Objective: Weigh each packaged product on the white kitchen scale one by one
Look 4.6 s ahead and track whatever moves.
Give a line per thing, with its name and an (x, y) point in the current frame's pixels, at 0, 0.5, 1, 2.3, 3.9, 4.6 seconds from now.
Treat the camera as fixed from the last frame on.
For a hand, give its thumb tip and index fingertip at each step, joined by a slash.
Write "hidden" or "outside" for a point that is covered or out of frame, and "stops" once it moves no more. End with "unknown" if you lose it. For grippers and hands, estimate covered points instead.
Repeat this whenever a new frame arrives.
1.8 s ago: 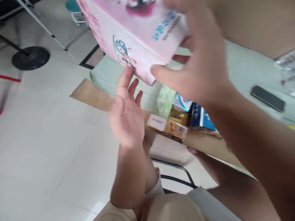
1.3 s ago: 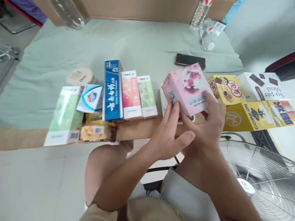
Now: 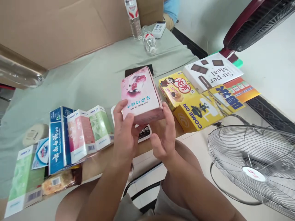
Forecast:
pink printed box: (142, 95) (185, 70) hidden (171, 91) stops
clear-wrapped pastry snack: (58, 182) (58, 182) (58, 182) hidden (53, 197) (98, 140)
left hand: (131, 110)/(127, 101) (180, 72)/(178, 72) unknown
right hand: (152, 135)/(166, 108) (167, 139)/(188, 113) (164, 126)/(181, 102) (135, 137)/(135, 124) (60, 201)/(53, 197) (104, 150)/(106, 138)

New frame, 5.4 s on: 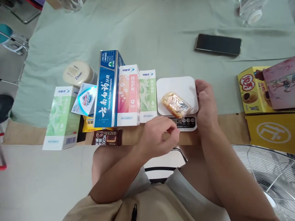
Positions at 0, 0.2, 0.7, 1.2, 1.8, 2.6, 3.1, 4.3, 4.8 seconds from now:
clear-wrapped pastry snack: (176, 104) (176, 104) (167, 105) (210, 88) (199, 99) stops
brown cocoa biscuit packet: (107, 138) (107, 138) (107, 138) (107, 138) (107, 138) (109, 144) (178, 110) (181, 103) (209, 122)
left hand: (176, 128)/(175, 137) (172, 126)/(170, 136) (168, 127)/(166, 136) (179, 126)/(177, 137) (181, 144)/(177, 158) (72, 180)/(79, 181) (154, 161)/(144, 165) (169, 128)/(166, 135) (175, 129)/(172, 137)
right hand: (199, 93)/(194, 83) (196, 93)/(190, 83) (172, 116)/(174, 100) (203, 103)/(211, 93) (203, 118)/(199, 115) (112, 148)/(110, 147) (168, 124)/(174, 123) (183, 115)/(184, 116) (220, 132)/(219, 129)

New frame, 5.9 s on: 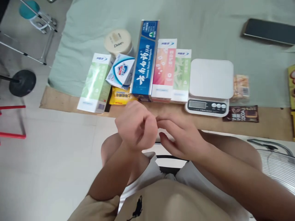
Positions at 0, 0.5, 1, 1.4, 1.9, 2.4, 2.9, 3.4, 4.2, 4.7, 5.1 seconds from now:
yellow soap packet: (121, 96) (128, 98) (129, 112) (139, 120) (242, 87) (223, 76) (220, 76) (269, 76) (252, 79) (251, 82) (251, 82)
left hand: (152, 112)/(149, 126) (127, 108)/(123, 96) (131, 118)/(125, 111) (140, 121)/(138, 119) (236, 117)/(243, 115) (224, 84)/(227, 81) (226, 90)/(227, 80) (241, 94)/(243, 84) (246, 95)/(248, 85) (222, 97)/(228, 88) (143, 94)/(147, 84)
right hand: (164, 131)/(154, 129) (130, 124)/(130, 109) (134, 126)/(130, 108) (142, 130)/(141, 121) (244, 103)/(251, 93) (231, 85)/(235, 74) (217, 91)/(219, 76) (265, 86)/(271, 70) (248, 88)/(262, 70) (254, 86)/(274, 61) (179, 93)/(177, 78)

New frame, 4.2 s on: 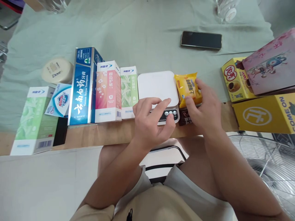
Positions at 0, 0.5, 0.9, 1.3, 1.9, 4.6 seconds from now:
round cream Dove jar: (57, 71) (57, 71) (57, 71) (57, 71) (57, 71) (223, 90)
left hand: (169, 113)/(172, 102) (142, 122)/(146, 113) (34, 149)/(39, 135) outside outside (257, 114)/(255, 72)
right hand: (187, 98)/(194, 80) (168, 107)/(172, 84) (108, 123)/(100, 109) (54, 114)/(45, 99) (32, 138)/outside (238, 107)/(288, 71)

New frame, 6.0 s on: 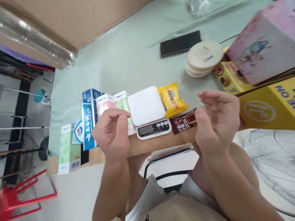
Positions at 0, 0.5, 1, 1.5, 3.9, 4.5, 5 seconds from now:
blue toothpaste box: (89, 118) (89, 118) (92, 119) hidden (231, 104) stops
left hand: (123, 114)/(130, 118) (80, 142)/(74, 137) (99, 139)/(81, 126) unknown
right hand: (197, 109)/(203, 96) (107, 147)/(92, 142) (102, 151)/(87, 147) (143, 166)/(140, 143) (208, 163)/(207, 162) (106, 166)/(100, 169) (109, 163)/(108, 168)

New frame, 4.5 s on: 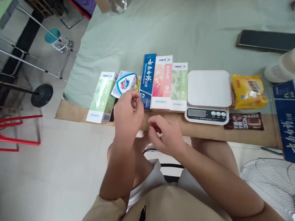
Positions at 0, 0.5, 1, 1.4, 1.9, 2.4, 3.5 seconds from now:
blue toothpaste box: (147, 80) (148, 81) (144, 91) (119, 57) (235, 75) (233, 78) (251, 80)
left hand: (137, 100)/(140, 98) (148, 112)/(145, 97) (142, 116)/(132, 103) (120, 116)/(100, 99) (229, 113)/(202, 93) (242, 106)/(218, 96) (254, 122)/(246, 92)
right hand: (154, 126)/(148, 126) (147, 126)/(145, 130) (147, 131)/(145, 135) (151, 139)/(147, 142) (239, 127)/(244, 88) (238, 112)/(231, 95) (257, 122)/(245, 103)

